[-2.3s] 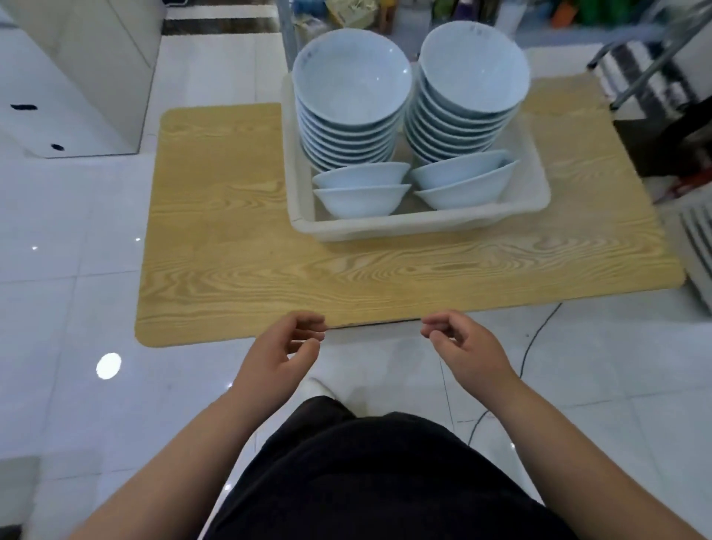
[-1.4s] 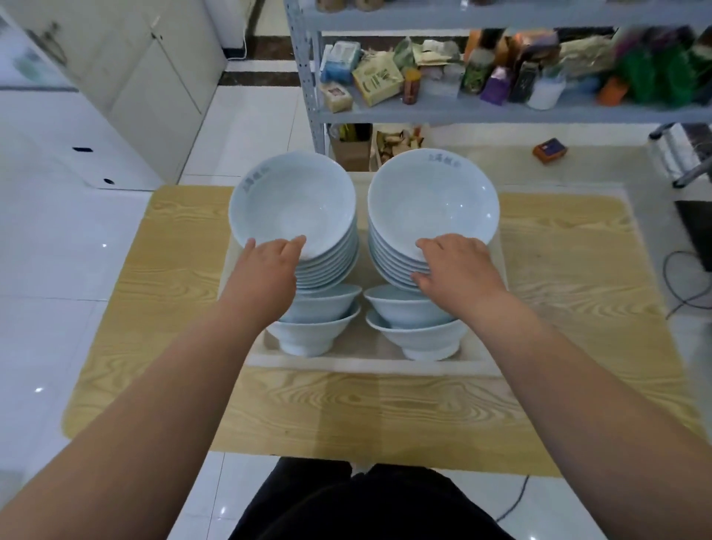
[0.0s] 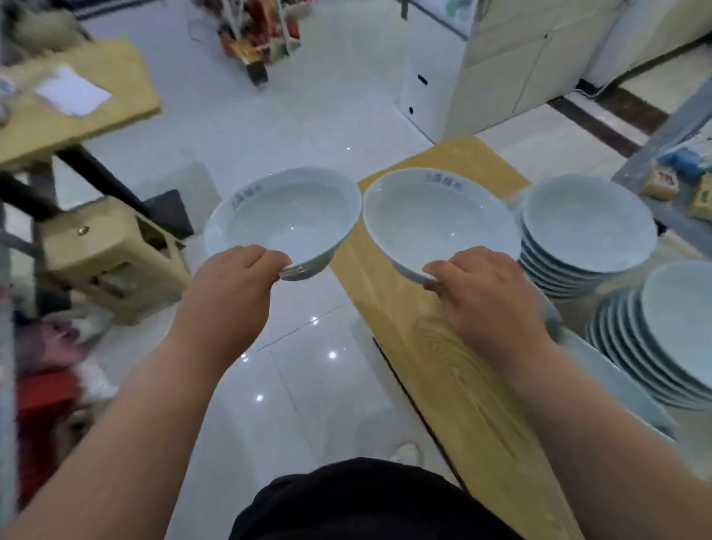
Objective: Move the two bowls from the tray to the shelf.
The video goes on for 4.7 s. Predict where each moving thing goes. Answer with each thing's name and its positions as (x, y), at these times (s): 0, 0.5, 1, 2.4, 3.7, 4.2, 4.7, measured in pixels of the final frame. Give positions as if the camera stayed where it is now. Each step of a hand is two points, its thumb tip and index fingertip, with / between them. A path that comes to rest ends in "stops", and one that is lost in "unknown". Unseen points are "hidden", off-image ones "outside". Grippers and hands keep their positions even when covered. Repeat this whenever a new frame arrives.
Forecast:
white ceramic bowl: (285, 220) outside hidden hidden hidden hidden hidden
white ceramic bowl: (441, 220) outside outside hidden hidden hidden hidden
left hand: (258, 276)/(277, 268) outside unknown
right hand: (435, 281)/(435, 277) (26, 343)/(22, 342) outside unknown

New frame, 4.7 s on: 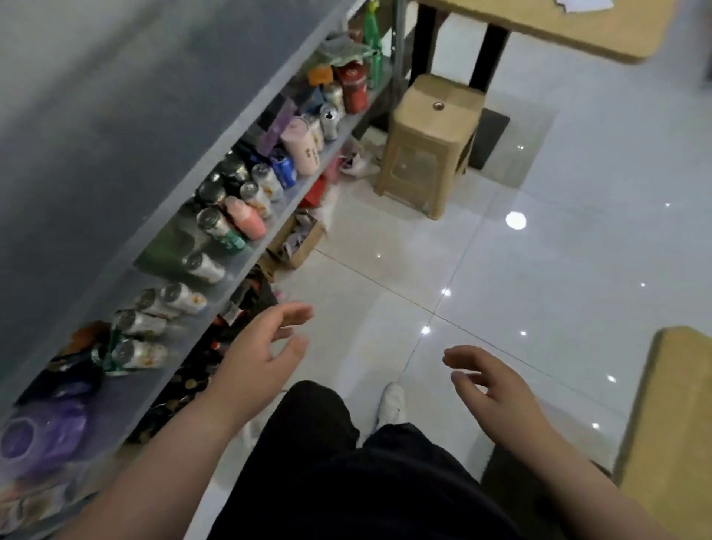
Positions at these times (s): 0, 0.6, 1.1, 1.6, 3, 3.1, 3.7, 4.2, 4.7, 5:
white ceramic bowl: hidden outside outside outside outside outside (402, 180) outside hidden outside
white ceramic bowl: hidden hidden outside outside outside outside (578, 219) outside outside outside
left hand: (302, 336)/(314, 310) (508, 388)/(546, 386) outside outside outside outside (351, 242)/(377, 232) (3, 186)/(27, 139) outside outside
right hand: (455, 374)/(443, 356) outside/(649, 528) outside outside outside outside (582, 303)/(565, 281) (289, 71)/(242, 37) outside outside

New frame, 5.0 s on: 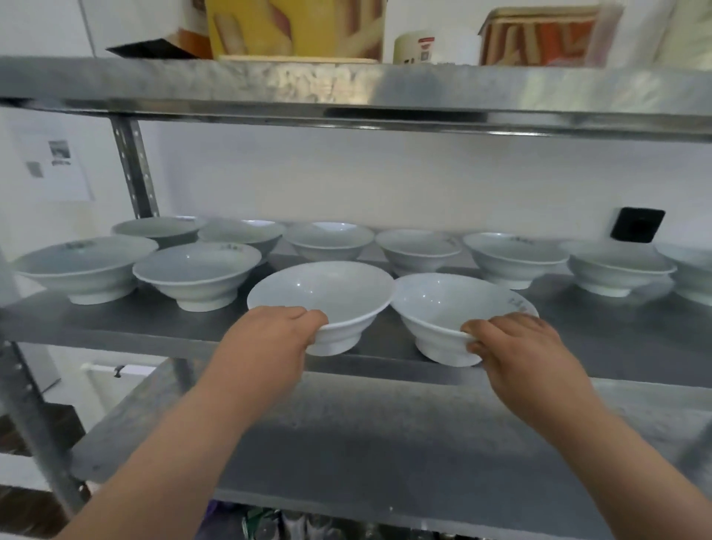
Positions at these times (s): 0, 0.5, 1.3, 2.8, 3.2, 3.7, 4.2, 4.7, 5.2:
white ceramic bowl: (322, 301) (314, 285) stops
white ceramic bowl: (459, 312) (441, 291) (435, 290) stops
left hand: (287, 349)/(307, 344) (292, 319)/(299, 319) (308, 326)/(327, 288) unknown
right hand: (487, 356)/(475, 338) (439, 322)/(439, 317) (428, 330)/(422, 292) unknown

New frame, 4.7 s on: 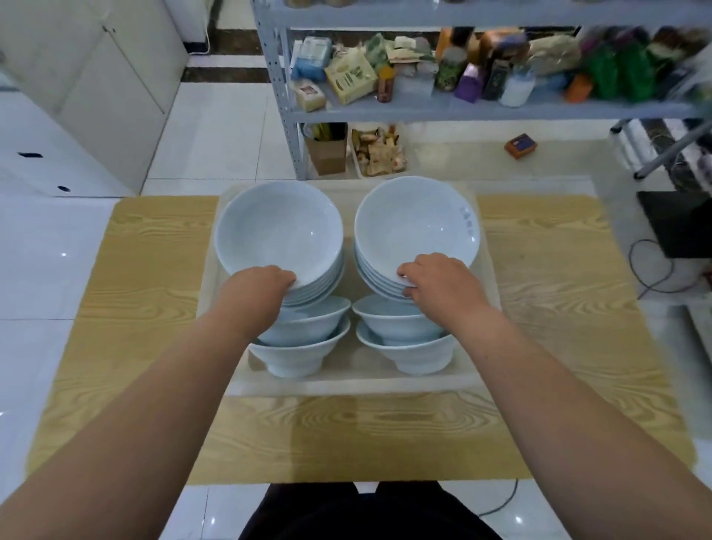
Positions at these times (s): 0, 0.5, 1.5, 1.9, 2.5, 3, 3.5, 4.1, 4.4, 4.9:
white ceramic bowl: (417, 228) (417, 231) outside hidden hidden hidden hidden hidden hidden hidden
left hand: (268, 291)/(286, 287) (243, 313)/(269, 284) outside unknown
right hand: (406, 284)/(405, 275) (441, 270)/(433, 272) outside unknown

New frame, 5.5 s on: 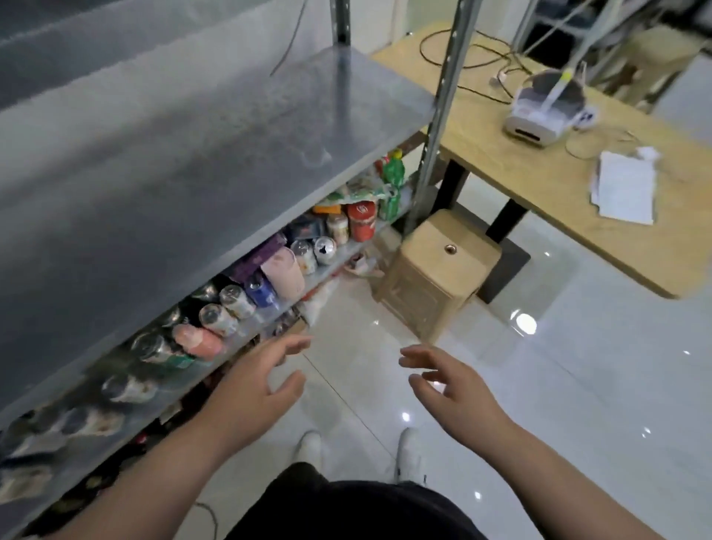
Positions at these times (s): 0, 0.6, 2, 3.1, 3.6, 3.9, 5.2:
left hand: (301, 375)/(311, 341) (406, 477)/(438, 462) unknown
right hand: (415, 377)/(400, 353) outside unknown

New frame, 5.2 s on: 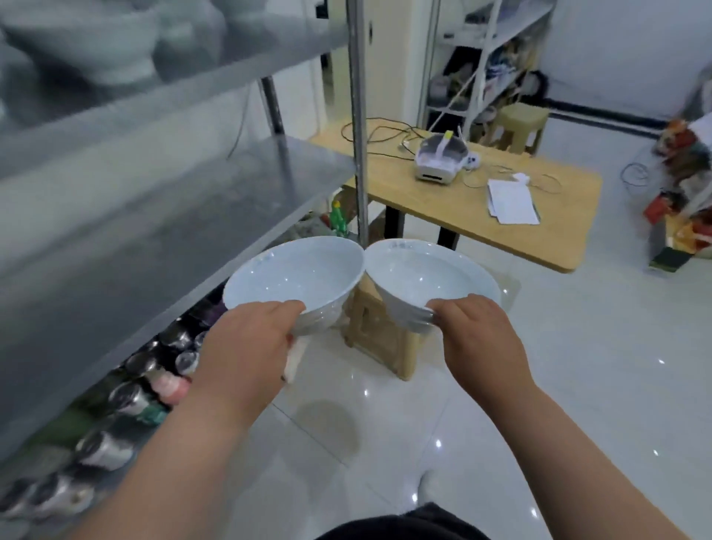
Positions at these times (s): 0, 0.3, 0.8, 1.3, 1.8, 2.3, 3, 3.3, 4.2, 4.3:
white ceramic bowl: (295, 281) (276, 145) outside outside outside outside (230, 9) (230, 9) hidden hidden
white ceramic bowl: (431, 281) (407, 132) outside outside outside outside outside outside hidden hidden
left hand: (286, 334)/(292, 329) (266, 233)/(284, 200) (229, 31)/(257, 7) outside (248, 17)/(257, 8) (240, 25)/(250, 19) (263, 37)/outside (292, 40)/outside (387, 258)/(388, 250) (405, 258)/(409, 248)
right hand: (454, 324)/(431, 311) (430, 183)/(414, 163) (378, 22)/(364, 11) (358, 6)/outside (345, 11)/(338, 3) (342, 25)/(325, 10) (326, 22)/outside (345, 31)/(327, 4) (470, 281)/(459, 271) (489, 291)/(480, 282)

